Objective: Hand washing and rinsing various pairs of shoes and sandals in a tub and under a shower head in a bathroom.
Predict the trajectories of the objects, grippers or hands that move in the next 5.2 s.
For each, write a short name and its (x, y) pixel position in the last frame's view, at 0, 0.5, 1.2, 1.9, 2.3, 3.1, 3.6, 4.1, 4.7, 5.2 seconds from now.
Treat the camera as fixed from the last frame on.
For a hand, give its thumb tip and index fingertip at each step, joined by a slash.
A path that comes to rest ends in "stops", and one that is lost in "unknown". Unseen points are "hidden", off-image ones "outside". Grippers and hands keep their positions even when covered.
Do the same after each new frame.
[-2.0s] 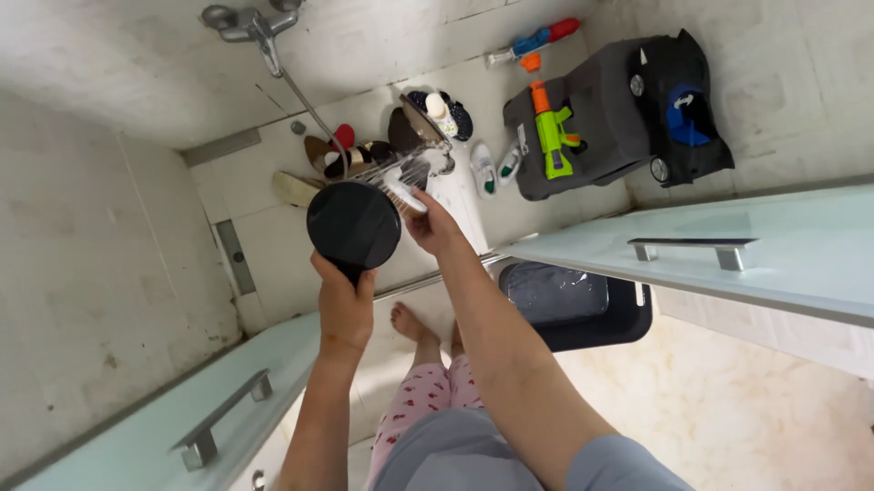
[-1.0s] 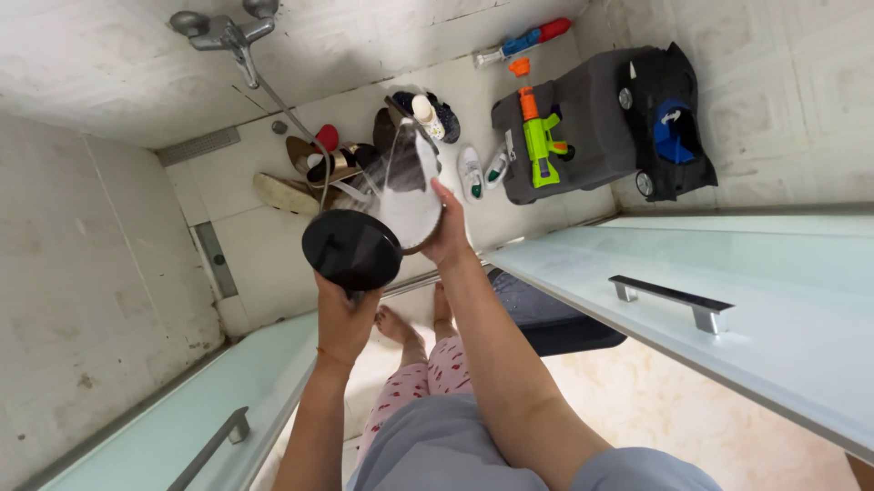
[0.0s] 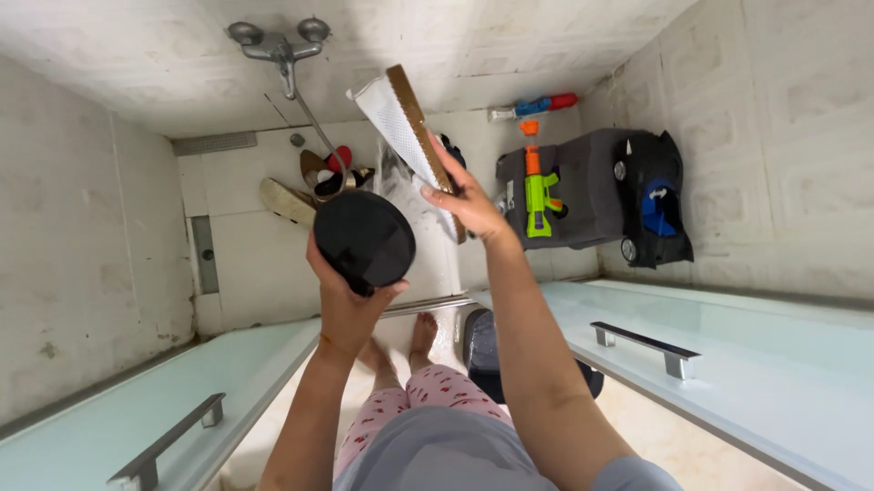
black handheld shower head: (363, 240) (328, 216) (318, 225) (344, 245) (311, 213) (370, 252) (360, 241) (323, 210) (363, 231) (334, 220)
white loafer with brown sole: (410, 147) (392, 132) (370, 163) (403, 182) (404, 209) (411, 200) (407, 214) (395, 184) (363, 171) (403, 217)
left hand: (407, 283)/(322, 224) (377, 256)/(290, 207) (362, 269)/(283, 215) (375, 291)/(323, 233) (357, 254)/(290, 210) (390, 307)/(340, 227) (380, 292)/(336, 221) (356, 248)/(306, 210) (389, 276)/(329, 213) (371, 261)/(302, 206)
right hand: (423, 192)/(428, 136) (408, 179)/(394, 100) (386, 208)/(370, 148) (437, 174)/(401, 165) (440, 195)/(398, 199) (430, 178)/(402, 188) (422, 187)/(394, 200) (398, 222)/(409, 176) (392, 232)/(389, 180) (436, 200)/(405, 211)

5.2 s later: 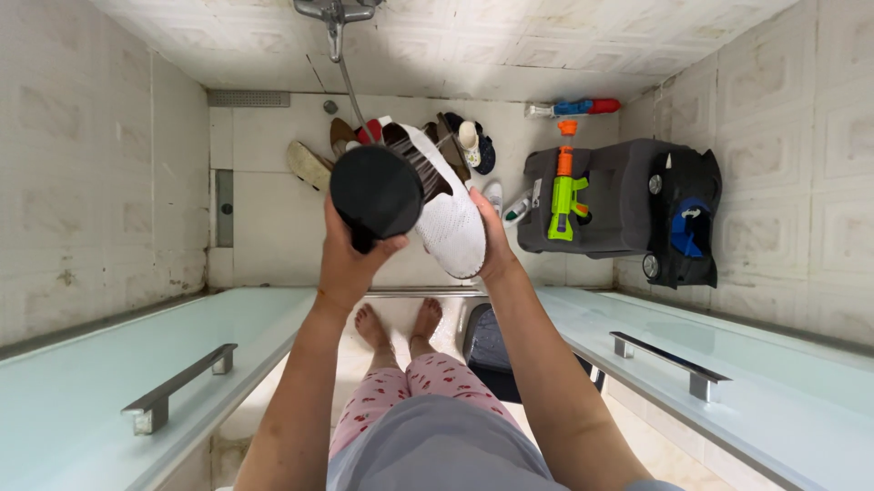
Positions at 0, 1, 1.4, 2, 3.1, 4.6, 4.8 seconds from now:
black handheld shower head: (376, 194) (355, 200) (385, 217) (383, 229) (388, 212) (378, 160) (375, 157)
white loafer with brown sole: (440, 202) (492, 242) (491, 368) (522, 341) hidden hidden hidden
taupe two-buckle sandal: (452, 153) (452, 153) (452, 153) (452, 153) (453, 150) (415, 163) (418, 162)
left hand: (407, 241)/(346, 175) (390, 241)/(318, 194) (408, 261)/(357, 213) (406, 271)/(356, 219) (409, 227)/(376, 213) (392, 181)/(365, 161) (390, 179)/(359, 157)
right hand: (476, 190)/(442, 195) (475, 289)/(496, 253) (499, 374)/(501, 360) (493, 334)/(489, 335) (464, 178)/(480, 157) (434, 187)/(441, 179) (436, 183)/(443, 177)

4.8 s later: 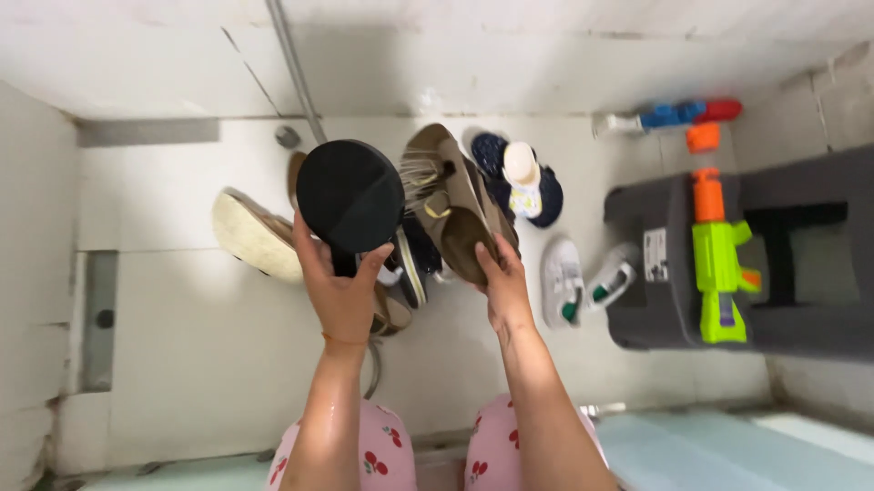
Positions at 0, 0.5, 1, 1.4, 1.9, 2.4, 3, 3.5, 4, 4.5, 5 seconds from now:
black handheld shower head: (350, 196) (95, 29) (253, 166) (240, 257) (181, 205) (297, 192) (334, 205) (382, 207) (409, 218) (375, 198) (428, 220)
taupe two-buckle sandal: (449, 203) (430, 202) (428, 210) (439, 212) (446, 203) (491, 161) (510, 159) (526, 158) (518, 157) (487, 167) (476, 170)
left hand: (391, 247)/(308, 198) (170, 88)/(112, 69) (269, 222)/(239, 199) (239, 284)/(239, 291) (245, 264)/(199, 252) (360, 258)/(317, 225) (387, 271)/(355, 243) (406, 270)/(387, 248) (424, 282)/(398, 269) (401, 256)/(375, 243) (426, 278)/(399, 259)
right hand: (481, 246)/(489, 232) (467, 240)/(474, 221) (467, 240)/(469, 221) (473, 242)/(475, 226) (470, 238)/(469, 223) (502, 229)/(508, 204) (515, 227)/(527, 203) (527, 223)/(537, 199) (523, 226)/(534, 201) (509, 227)/(520, 200) (499, 226)/(510, 201)

